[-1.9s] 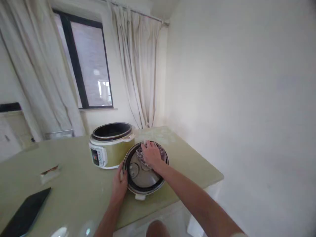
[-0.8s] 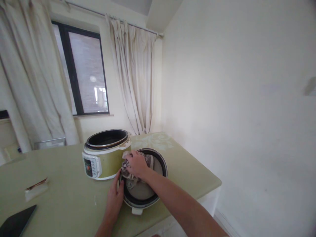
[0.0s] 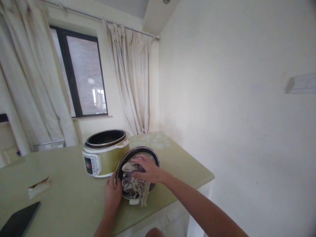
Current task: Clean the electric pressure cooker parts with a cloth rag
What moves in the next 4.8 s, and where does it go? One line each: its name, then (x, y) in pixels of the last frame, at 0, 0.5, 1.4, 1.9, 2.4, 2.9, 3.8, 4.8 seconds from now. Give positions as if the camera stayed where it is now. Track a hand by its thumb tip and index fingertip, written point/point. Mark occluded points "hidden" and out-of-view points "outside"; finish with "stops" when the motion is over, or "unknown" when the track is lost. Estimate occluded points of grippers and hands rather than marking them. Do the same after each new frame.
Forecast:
grey patterned cloth rag: (136, 181) (140, 178) (132, 165) (130, 179) (141, 182) (131, 163) (137, 170) (136, 189)
left hand: (118, 177)/(116, 170) (150, 178)/(147, 164) (134, 160)/(137, 153) (133, 175)/(133, 166) (154, 177)/(152, 171) (134, 158)/(136, 152) (152, 164)/(151, 158) (145, 185)/(144, 180)
right hand: (132, 174)/(132, 159) (154, 161)/(150, 159) (156, 162)/(151, 160) (156, 163)/(150, 164) (159, 163)/(151, 164) (155, 165)/(151, 164) (157, 164)/(152, 161) (159, 163)/(154, 157)

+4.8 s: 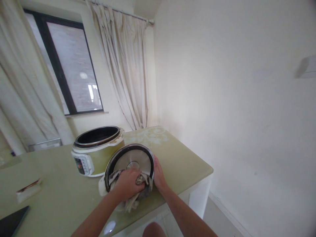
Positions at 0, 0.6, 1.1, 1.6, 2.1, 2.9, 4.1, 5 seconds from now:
grey patterned cloth rag: (131, 187) (132, 158) (122, 174) (133, 177) (122, 164) (133, 181) (133, 183) (119, 173)
left hand: (142, 183)/(140, 178) (137, 147)/(135, 146) (123, 165)/(120, 166) (147, 165)/(145, 164) (128, 154)/(126, 151) (148, 169)/(146, 168) (146, 171)/(144, 171) (119, 164)/(116, 167)
right hand: (155, 159)/(150, 154) (150, 164)/(152, 154) (151, 162)/(151, 153) (155, 162)/(150, 155) (149, 165)/(150, 154) (155, 162)/(150, 155) (153, 162)/(150, 154) (151, 164)/(151, 155)

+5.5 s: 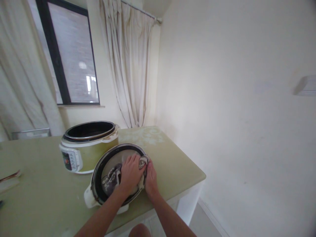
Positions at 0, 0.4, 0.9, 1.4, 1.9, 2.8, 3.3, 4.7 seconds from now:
round pressure cooker lid: (120, 176) (123, 172) (122, 174) (121, 173) (121, 173) (122, 173) (122, 173) (125, 169)
grey patterned cloth rag: (124, 176) (118, 162) (120, 184) (126, 168) (115, 172) (125, 181) (123, 173) (119, 163)
left hand: (142, 163)/(140, 162) (125, 147)/(121, 146) (127, 175)/(124, 174) (141, 153)/(138, 152) (119, 161)/(115, 162) (102, 180)/(99, 175) (96, 182)/(98, 175) (102, 183)/(103, 171)
right hand: (148, 164)/(146, 157) (146, 167)/(148, 155) (146, 165)/(148, 156) (148, 164)/(146, 156) (148, 163)/(146, 155) (151, 166)/(149, 159) (121, 175)/(121, 167) (101, 168)/(105, 159)

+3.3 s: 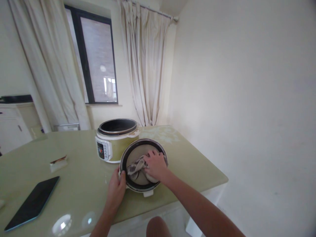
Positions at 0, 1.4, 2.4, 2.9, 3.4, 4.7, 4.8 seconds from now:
grey patterned cloth rag: (145, 166) (141, 156) (140, 157) (154, 163) (144, 150) (149, 178) (155, 171)
left hand: (124, 170)/(123, 165) (128, 172)/(127, 162) stops
right hand: (143, 167)/(143, 160) (127, 159)/(130, 151) (125, 160)/(129, 156) (147, 172)/(145, 163) (135, 151)/(135, 146) (140, 186)/(136, 178) (148, 179)/(145, 172)

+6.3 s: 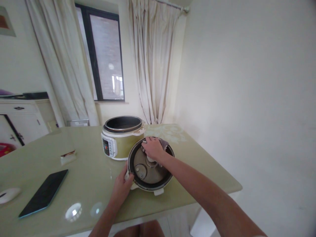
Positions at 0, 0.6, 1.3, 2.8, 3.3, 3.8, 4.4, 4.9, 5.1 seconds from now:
grey patterned cloth rag: (155, 151) (164, 170) (146, 151) (144, 165) (166, 157) (145, 180) (152, 156) (152, 157) (158, 155)
right hand: (145, 149)/(144, 147) (152, 175)/(151, 169) (136, 156)/(136, 153) (133, 169)/(131, 163) (156, 158)/(157, 153) (134, 188)/(133, 179) (146, 151)/(146, 147) (159, 143)/(156, 140) (154, 157)/(153, 147)

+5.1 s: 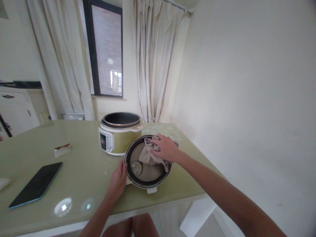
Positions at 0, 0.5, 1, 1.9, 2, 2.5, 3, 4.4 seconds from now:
grey patterned cloth rag: (155, 152) (141, 148) (165, 164) (153, 142) (145, 146) (160, 169) (157, 159) (151, 151)
left hand: (126, 163)/(128, 157) (126, 165)/(127, 157) (126, 165)/(128, 159) (127, 165)/(129, 157) (127, 165)/(128, 158) (126, 165)/(128, 159) (126, 165)/(127, 157) (157, 153)/(160, 148)
right hand: (151, 153)/(150, 144) (132, 153)/(129, 153) (155, 169)/(155, 161) (142, 146)/(143, 146) (134, 152)/(133, 149) (150, 175)/(149, 169) (146, 162)/(146, 156) (166, 156)/(163, 151)

